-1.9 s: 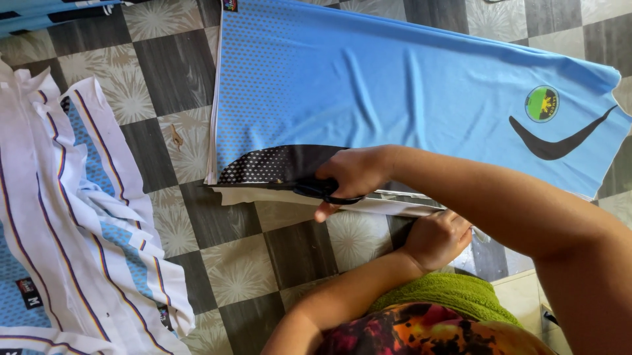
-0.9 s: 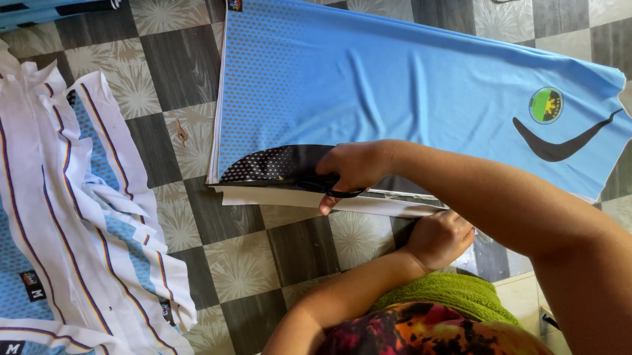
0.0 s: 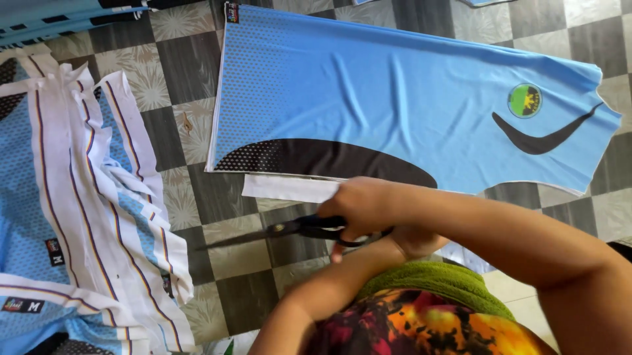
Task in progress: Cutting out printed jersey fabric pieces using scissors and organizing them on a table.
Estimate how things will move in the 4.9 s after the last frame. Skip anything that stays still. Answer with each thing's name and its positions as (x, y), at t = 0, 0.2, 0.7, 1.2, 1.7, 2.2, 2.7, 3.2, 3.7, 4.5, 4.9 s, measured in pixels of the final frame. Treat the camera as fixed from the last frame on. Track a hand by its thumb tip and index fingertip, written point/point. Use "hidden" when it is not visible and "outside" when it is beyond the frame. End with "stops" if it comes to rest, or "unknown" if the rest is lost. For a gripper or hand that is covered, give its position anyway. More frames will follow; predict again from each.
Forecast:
black tailor scissors: (291, 228) (435, 195) (502, 235) (496, 233) (465, 229) (428, 242) stops
folded blue jersey panel with round logo: (400, 104) (400, 104) (400, 104) (400, 104) (400, 104) (400, 104) (413, 110) (409, 108) (384, 117) (413, 117) (426, 178)
white fabric trim strip: (301, 189) (348, 193) (336, 249) (278, 222) (237, 321) hidden hidden hidden hidden hidden hidden
left hand: (438, 220)/(434, 229) (429, 236)/(427, 240) (332, 317)/(338, 306) (197, 298)/(183, 284) outside (236, 199)/(244, 183) (221, 145)/(226, 140) (223, 136)/(230, 138) (222, 156)/(228, 137) (201, 138)/(218, 128) (110, 179)/(115, 169)
right hand: (340, 246)/(332, 220) (454, 228)/(440, 204) (530, 273)/(533, 247) (520, 268)/(527, 242) (501, 252)/(491, 224) (456, 223)/(453, 213) (464, 182)/(465, 181) (461, 181)/(468, 172) (507, 163)/(510, 156) (531, 179)/(542, 160) outside

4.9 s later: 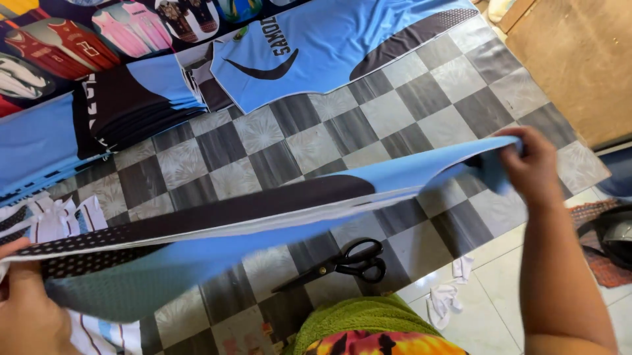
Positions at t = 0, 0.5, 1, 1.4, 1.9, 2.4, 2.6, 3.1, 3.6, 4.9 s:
black tailor scissors: (333, 265) (333, 265) (333, 265) (333, 265) (333, 265) (333, 265) (333, 265) (333, 265) (333, 265) (348, 256)
folded blue jersey panel with round logo: (286, 212) (342, 211) (336, 189) (328, 177) (334, 175) (359, 152) (360, 146) (375, 135) (365, 159) (346, 211)
left hand: (29, 247)/(31, 240) (187, 207)/(184, 207) (240, 179)/(242, 178) (234, 197)/(224, 177) (241, 225)/(223, 201) (278, 207)/(255, 188) (291, 196)/(268, 175) (291, 206)/(278, 182) (274, 216)/(266, 197) (250, 268)/(247, 264)
right hand: (502, 149)/(496, 138) (451, 124)/(458, 118) (367, 145)/(373, 154) (341, 140)/(333, 126) (407, 135)/(432, 118) (431, 80)/(442, 80) (430, 75)/(452, 67) (419, 104)/(441, 82) (361, 296)/(350, 274) (349, 298)/(364, 279)

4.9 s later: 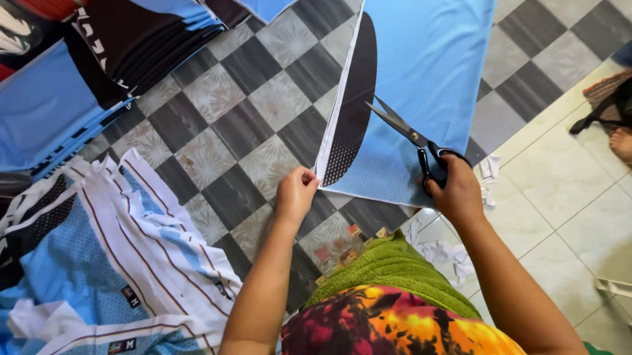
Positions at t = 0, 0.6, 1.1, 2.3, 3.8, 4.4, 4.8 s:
black tailor scissors: (420, 141) (402, 203) (414, 234) (356, 259) (322, 222) (324, 210) (325, 207)
folded blue jersey panel with round logo: (420, 84) (413, 103) (419, 105) (408, 117) (405, 117) (401, 113) (400, 110)
left hand: (317, 181)/(313, 178) (321, 183)/(314, 180) (328, 180)/(329, 185) (323, 172)/(322, 171) stops
right hand: (429, 182)/(443, 157) (410, 248)/(421, 222) (418, 268)/(418, 254) (377, 292)/(365, 290) (326, 245)/(314, 258) (329, 223)/(314, 240) (327, 222)/(318, 238)

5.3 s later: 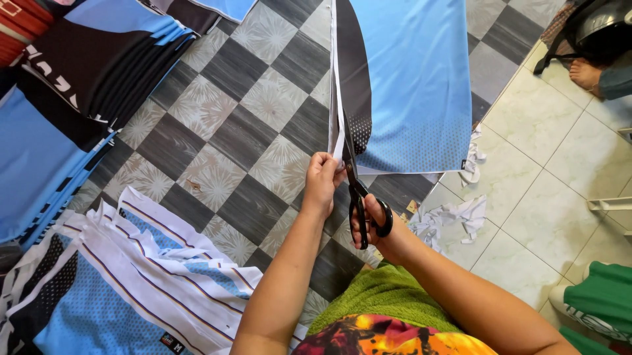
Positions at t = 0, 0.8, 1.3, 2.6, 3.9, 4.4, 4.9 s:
black tailor scissors: (353, 176) (353, 171) (351, 155) (352, 122) (437, 96) (469, 110) (420, 172)
folded blue jersey panel with round logo: (405, 69) (404, 63) (405, 57) (406, 37) (409, 31) (434, 40) (429, 41)
left hand: (336, 159)/(332, 160) (339, 158)/(335, 158) (337, 164)/(333, 164) (338, 175)/(336, 176) (358, 187)/(359, 172) (386, 154)/(388, 144) (370, 107)/(369, 108)
right hand: (366, 193)/(352, 215) (364, 185)/(353, 207) (363, 163)/(347, 187) (370, 127)/(350, 153) (441, 137)/(461, 106) (474, 152)/(483, 127) (445, 195)/(431, 208)

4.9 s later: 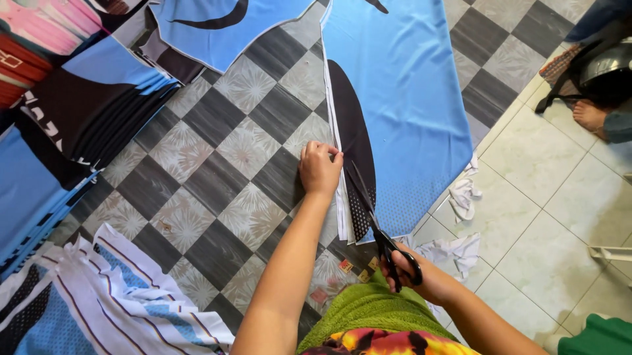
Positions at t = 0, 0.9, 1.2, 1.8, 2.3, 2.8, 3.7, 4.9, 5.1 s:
black tailor scissors: (376, 227) (366, 220) (367, 216) (310, 217) (258, 284) (225, 319) (267, 253) outside outside
folded blue jersey panel with round logo: (395, 99) (397, 95) (393, 80) (373, 144) (373, 144) (373, 144) (373, 144) (365, 113) (340, 133)
left hand: (339, 155)/(337, 156) (334, 149)/(335, 149) (334, 144)/(329, 141) (186, 322)/(135, 333) (123, 350)/(111, 350) outside (189, 313)/(168, 303) (323, 186)/(305, 184) (281, 212)/(272, 211)
right hand: (395, 254)/(386, 263) (385, 239)/(370, 252) (392, 235)/(375, 246) (348, 222)/(338, 225) (292, 280)/(294, 281) (263, 309)/(267, 307) (289, 265)/(289, 242) (347, 109)/(347, 85) (375, 107)/(377, 83)

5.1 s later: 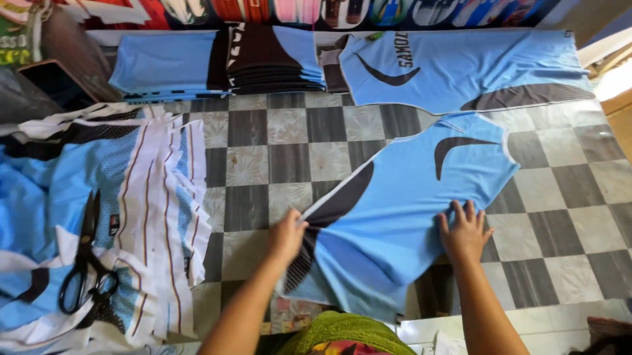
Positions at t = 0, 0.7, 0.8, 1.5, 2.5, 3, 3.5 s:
folded blue jersey panel with round logo: (395, 212) (333, 218) (326, 223) (332, 158) (341, 183) (391, 29) (308, 178)
left hand: (307, 225)/(301, 219) (218, 269)/(202, 263) (219, 272)/(202, 264) (278, 242)/(269, 245) (275, 117)/(278, 120) (173, 8)/outside (278, 269)/(274, 269)
right hand: (438, 217)/(453, 203) (412, 171)/(432, 161) (403, 153)/(407, 142) (373, 176)/(390, 168) (437, 117)/(433, 114) (543, 33)/(543, 15) (381, 268)/(378, 254)

